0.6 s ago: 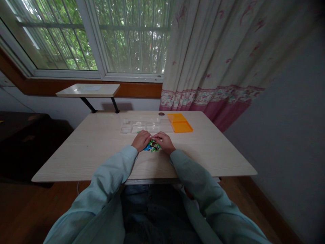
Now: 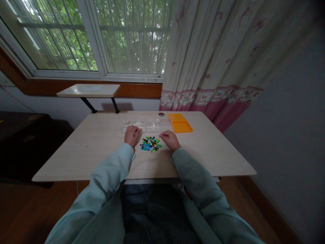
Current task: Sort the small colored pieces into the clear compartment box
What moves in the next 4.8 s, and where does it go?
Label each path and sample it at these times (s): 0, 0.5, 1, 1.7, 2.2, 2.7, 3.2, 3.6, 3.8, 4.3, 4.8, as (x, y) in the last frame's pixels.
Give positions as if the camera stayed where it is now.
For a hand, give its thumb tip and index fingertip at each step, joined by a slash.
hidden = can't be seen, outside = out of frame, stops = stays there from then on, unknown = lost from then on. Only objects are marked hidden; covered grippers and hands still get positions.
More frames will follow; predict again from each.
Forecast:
small green piece: hidden hidden hidden hidden hidden hidden (147, 134) (145, 131) (145, 131) (145, 131) (134, 126)
left hand: (140, 130)/(140, 132) (137, 129)/(136, 131) (136, 129)/(135, 130) (134, 130)/(134, 130) (139, 131)/(141, 129) (151, 138)/(152, 139) (147, 134)/(147, 136) (144, 132)/(144, 133) (143, 131)/(144, 133) (143, 131)/(143, 133) (132, 127)/(133, 128)

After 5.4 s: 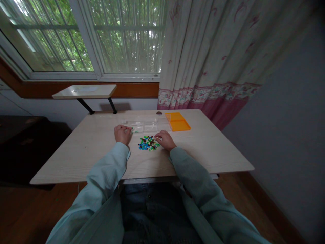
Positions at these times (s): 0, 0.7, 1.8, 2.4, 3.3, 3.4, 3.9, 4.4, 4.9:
left hand: (131, 128)/(129, 129) (130, 128)/(129, 130) (152, 139)/(151, 137) (131, 127)/(132, 128) (130, 127)/(130, 128) (130, 127)/(130, 128) (131, 128)/(131, 127) (130, 128)/(131, 126) (131, 128)/(133, 125)
right hand: (156, 139)/(155, 138) (156, 137)/(156, 137) (152, 136)/(153, 139) (155, 135)/(155, 136) (146, 137)/(146, 136) (146, 137)/(146, 137) (152, 131)/(152, 131) (156, 131)/(155, 132) (155, 132)/(154, 132)

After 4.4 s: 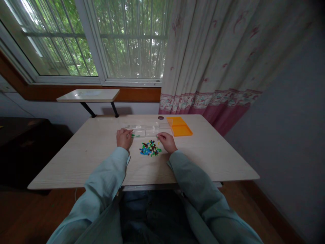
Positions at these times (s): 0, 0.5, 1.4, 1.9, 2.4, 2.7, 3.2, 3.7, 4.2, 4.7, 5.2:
small green piece: (157, 136) (156, 137) (145, 136) (134, 132) (135, 134) (135, 134) hidden hidden hidden hidden hidden
left hand: (132, 132)/(133, 130) (133, 132)/(135, 129) (144, 137)/(144, 136) (134, 131)/(132, 131) (132, 131)/(133, 130) (134, 132)/(135, 131) (142, 139)/(144, 137) (145, 144)/(144, 143) (154, 159)/(155, 139) (155, 151)/(153, 140) (143, 136)/(144, 134)
right hand: (158, 135)/(157, 137) (157, 136)/(156, 137) (154, 137)/(153, 137) (149, 145)/(149, 144) (148, 146)/(148, 145) (151, 144)/(151, 143) (154, 144)/(153, 143) (153, 146)/(152, 144) (153, 145)/(152, 144) (155, 141)/(154, 141) (155, 142)/(154, 142)

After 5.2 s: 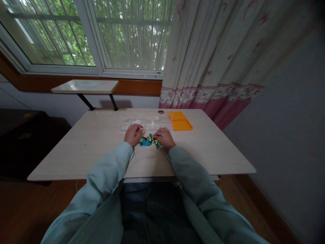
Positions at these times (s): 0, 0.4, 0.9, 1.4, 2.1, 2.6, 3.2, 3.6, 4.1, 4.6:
small green piece: hidden hidden hidden (149, 133) (142, 129) (134, 127) (135, 128) (135, 128) (135, 128) hidden
left hand: (143, 130)/(143, 129) (142, 130)/(143, 129) (142, 130)/(143, 129) (150, 137)/(150, 133) (142, 130)/(142, 129) (133, 125)/(132, 127) (133, 125)/(132, 127) (133, 125)/(132, 127) (133, 125)/(132, 127) (133, 126)/(133, 125)
right hand: (154, 137)/(154, 136) (153, 138)/(153, 137) (153, 136)/(153, 137) (151, 133)/(150, 135) (158, 129)/(155, 130) (159, 135)/(158, 137) (158, 139)/(156, 137) (156, 139)/(155, 137) (156, 137)/(155, 137) (156, 135)/(155, 136)

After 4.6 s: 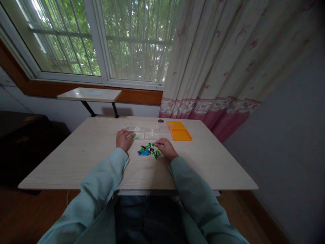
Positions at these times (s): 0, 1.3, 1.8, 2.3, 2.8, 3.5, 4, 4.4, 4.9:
small green piece: (154, 144) (150, 143) (134, 136) (135, 136) hidden hidden hidden hidden hidden
left hand: (133, 134)/(133, 133) (148, 144)/(149, 141) (133, 133)/(133, 133) (134, 133)/(133, 134) (133, 133)/(133, 134) (132, 134)/(132, 134) (131, 134)/(132, 133) (135, 135)/(137, 131) (150, 145)/(151, 145)
right hand: (155, 144)/(154, 145) (152, 144)/(151, 145) (159, 151)/(158, 151) (160, 152)/(157, 150) (159, 149)/(157, 148) (159, 143)/(158, 142) (159, 142)/(157, 140) (156, 143)/(156, 140) (152, 146)/(154, 145)

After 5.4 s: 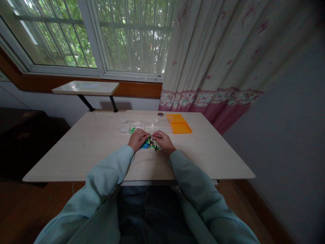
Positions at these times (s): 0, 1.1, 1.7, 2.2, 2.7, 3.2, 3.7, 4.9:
small green piece: (149, 136) (135, 128) (134, 129) hidden hidden hidden hidden hidden
left hand: (149, 136)/(150, 135) (134, 127)/(134, 128) (131, 127)/(132, 126) (149, 136)/(149, 139) (148, 136)/(148, 139) (138, 128)/(140, 128) (138, 128)/(140, 128) (135, 128)/(135, 129)
right hand: (152, 137)/(153, 136) (161, 145)/(161, 145) (158, 140)/(159, 139) (151, 136)/(151, 136) (151, 137)/(149, 135) (155, 138)/(156, 148) (151, 138)/(152, 146) (166, 128)/(164, 130)

